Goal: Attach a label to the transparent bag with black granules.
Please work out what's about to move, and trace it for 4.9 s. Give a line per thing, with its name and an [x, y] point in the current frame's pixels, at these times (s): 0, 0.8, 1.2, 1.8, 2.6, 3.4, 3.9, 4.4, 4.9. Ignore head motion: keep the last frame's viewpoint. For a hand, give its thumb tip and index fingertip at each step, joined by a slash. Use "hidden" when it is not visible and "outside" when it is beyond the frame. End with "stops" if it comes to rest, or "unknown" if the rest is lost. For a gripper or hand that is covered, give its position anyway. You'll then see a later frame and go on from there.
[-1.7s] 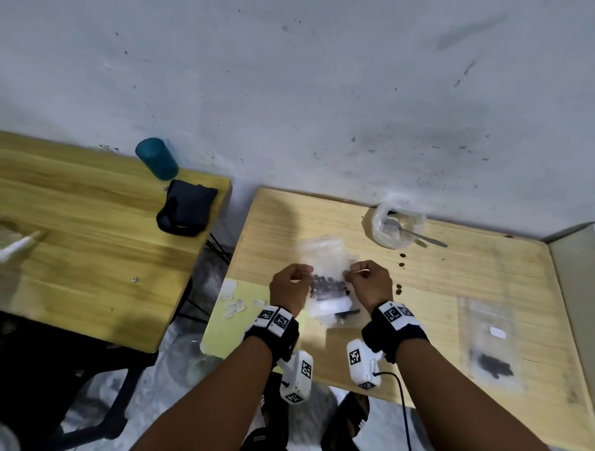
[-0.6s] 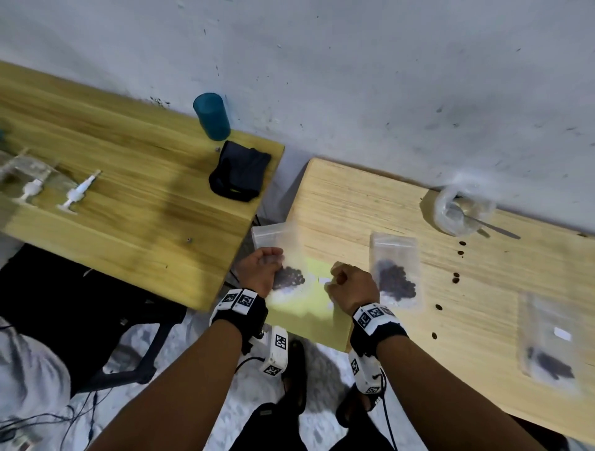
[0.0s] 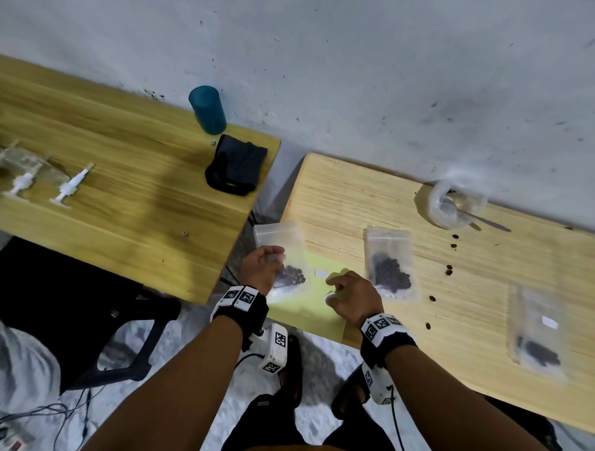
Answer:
transparent zip bag of black granules: [283, 259] [309, 257] [353, 245] [383, 250] [412, 252] [529, 322] [551, 316] [546, 334] [546, 334]
transparent zip bag of black granules: [390, 264] [390, 264] [390, 264] [390, 264] [390, 264] [390, 264] [390, 264] [421, 267] [421, 266]
small white label: hidden [337, 253] [357, 229] [386, 226] [421, 236] [555, 315] [554, 318] stops
left hand: [279, 266]/[281, 255] [309, 257]/[311, 250] [347, 234]/[356, 221] [385, 227]/[390, 218] [420, 242]/[421, 227] [553, 334]/[532, 306] [515, 299]/[515, 288] [375, 263]/[374, 259] [384, 267]/[389, 258]
right hand: [328, 297]/[324, 285] [338, 256]/[346, 245] [365, 232]/[373, 221] [398, 227]/[424, 220] [436, 253]/[449, 250] [566, 340]/[573, 337] [536, 319]/[539, 311] [408, 281]/[417, 261] [411, 271]/[415, 265]

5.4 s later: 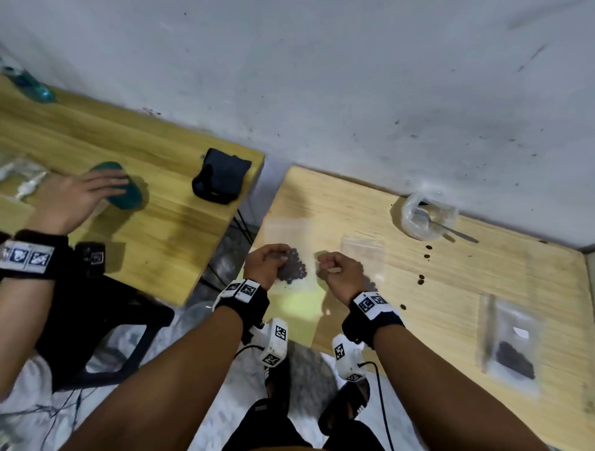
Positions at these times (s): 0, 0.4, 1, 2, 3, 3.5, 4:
transparent zip bag of black granules: [290, 256] [241, 268] [250, 268] [352, 249] [368, 260] [408, 274] [513, 334]
small white label: hidden hidden [294, 268] [351, 235] [371, 244] [411, 261] [519, 322]
left hand: [284, 262]/[287, 253] [240, 276]/[243, 267] [249, 271]/[250, 263] [345, 251]/[350, 230] [364, 245]/[364, 236] [403, 271]/[402, 257] [490, 341]/[489, 316]
right hand: [325, 272]/[322, 264] [295, 285]/[301, 271] [300, 270]/[298, 270] [359, 233]/[382, 224] [376, 250]/[397, 243] [428, 294]/[426, 290] [517, 354]/[527, 346]

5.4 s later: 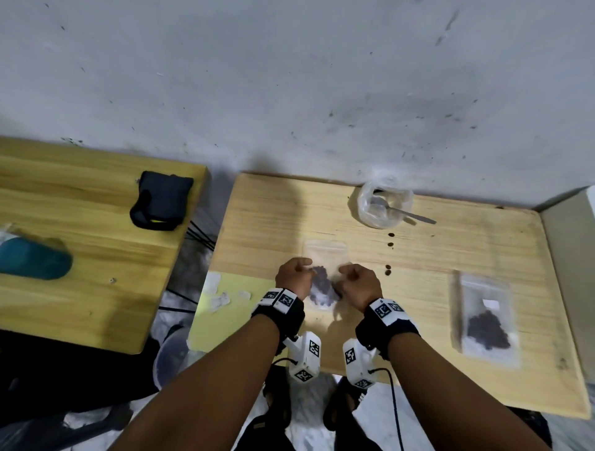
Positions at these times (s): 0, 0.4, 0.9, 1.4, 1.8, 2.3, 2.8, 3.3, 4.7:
transparent zip bag of black granules: [324, 275] [285, 264] [197, 283] [193, 290] [220, 279] [289, 261] [329, 268] [330, 270] [343, 282]
small white label: hidden hidden [244, 296] [242, 292] [260, 271] [291, 240] [326, 245] [330, 247] [345, 258]
left hand: [314, 273]/[314, 263] [277, 272]/[279, 253] [189, 291]/[188, 275] [182, 299]/[179, 281] [211, 285]/[210, 271] [279, 256]/[279, 240] [320, 257]/[325, 239] [321, 245]/[324, 239] [341, 261]/[341, 250]
right hand: [336, 284]/[338, 273] [302, 271]/[300, 255] [251, 297]/[257, 286] [248, 291]/[243, 288] [257, 272]/[261, 274] [296, 241]/[293, 241] [334, 244]/[335, 231] [333, 244]/[361, 239] [351, 257]/[360, 257]

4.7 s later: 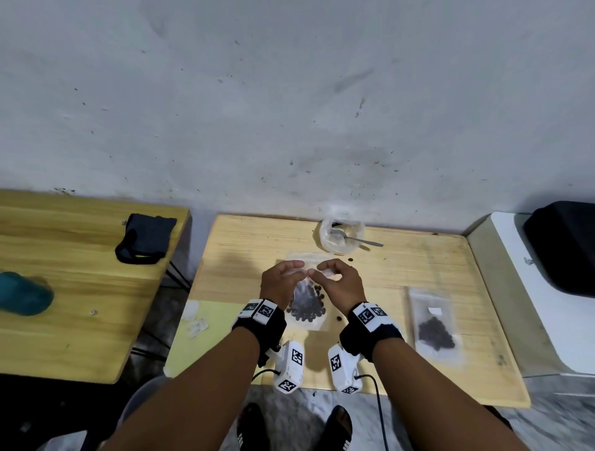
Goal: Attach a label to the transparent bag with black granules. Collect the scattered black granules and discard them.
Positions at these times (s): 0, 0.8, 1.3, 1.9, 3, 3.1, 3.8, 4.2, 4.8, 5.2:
transparent zip bag of black granules: [307, 293] [308, 296] [309, 297] [316, 285] [406, 325] [404, 326] [437, 333] stops
small white label: [308, 272] [307, 277] [307, 276] [316, 263] [425, 305] hidden hidden hidden hidden hidden
metal spoon: [357, 240] [357, 240] [357, 240] [357, 240] [357, 240] [357, 240] [357, 236] [357, 237] [389, 241] [381, 243]
left hand: [304, 275]/[304, 266] [300, 275]/[303, 267] [301, 280]/[303, 267] [305, 285]/[305, 267] [408, 316]/[410, 305] [394, 301]/[397, 292] [354, 244]/[351, 226] [354, 250]/[350, 232] [341, 234]/[344, 227] [332, 238]/[331, 228]
right hand: [312, 271]/[320, 270] [313, 276]/[322, 270] [314, 276]/[322, 269] [330, 291]/[332, 282] [432, 323]/[440, 308] [429, 307]/[433, 291] [369, 245]/[366, 237] [374, 244]/[366, 241] [405, 253]/[401, 254] [389, 258]/[386, 257]

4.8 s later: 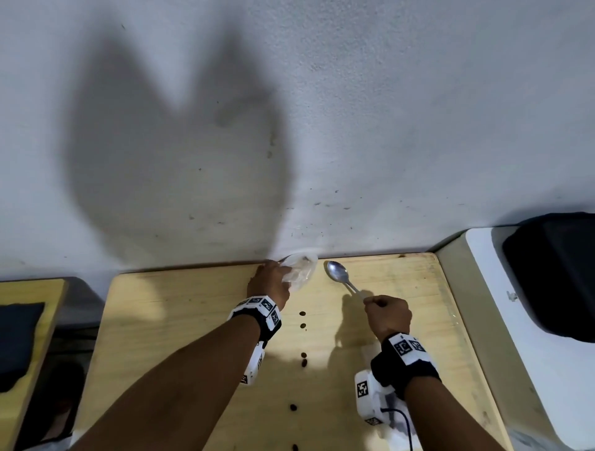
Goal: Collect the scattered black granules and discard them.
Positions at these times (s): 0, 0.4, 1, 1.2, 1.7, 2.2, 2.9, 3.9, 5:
metal spoon: [348, 283] [339, 284] [337, 286] [337, 288] [339, 294] stops
crumpled clear plastic bag: [298, 270] [281, 280] [273, 299] [272, 303] [264, 340] [257, 353] [250, 339] [235, 348] [234, 374]
loose black granules: [304, 359] [304, 359] [304, 359] [304, 359] [304, 359] [303, 364] [301, 356] [287, 364] [292, 386]
left hand: [288, 282]/[291, 268] [275, 292]/[274, 275] [267, 310]/[266, 293] [268, 316]/[266, 298] [262, 353]/[258, 333] [253, 368]/[248, 348] [246, 353]/[241, 333] [232, 364]/[225, 345] [234, 391]/[225, 372]
right hand: [368, 302]/[364, 302] [349, 307]/[345, 304] [343, 331]/[343, 312] [341, 334]/[339, 318] [306, 388]/[309, 373] [304, 370]/[305, 367] [315, 339]/[310, 324] [296, 378]/[292, 366] [292, 439]/[294, 423]

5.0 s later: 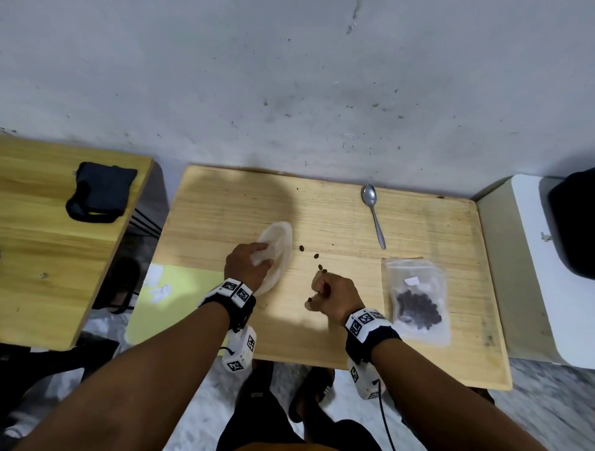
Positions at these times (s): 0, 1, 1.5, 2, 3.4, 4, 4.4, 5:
crumpled clear plastic bag: [273, 253] [271, 245] [266, 233] [262, 227] [275, 251] [277, 239] [279, 240] [280, 250]
loose black granules: [321, 269] [318, 266] [315, 268] [311, 266] [319, 281] stops
left hand: [273, 260]/[267, 247] [268, 253]/[264, 239] [263, 241]/[260, 228] [259, 234]/[256, 222] [272, 257]/[267, 244] [276, 246]/[272, 234] [277, 248]/[274, 235] [278, 257]/[274, 243]
right hand: [313, 308]/[318, 295] [336, 264]/[327, 257] [323, 254]/[319, 245] [306, 247]/[297, 241] [317, 282]/[312, 277] [320, 275]/[317, 272] [339, 279]/[333, 282] [328, 289]/[325, 289]

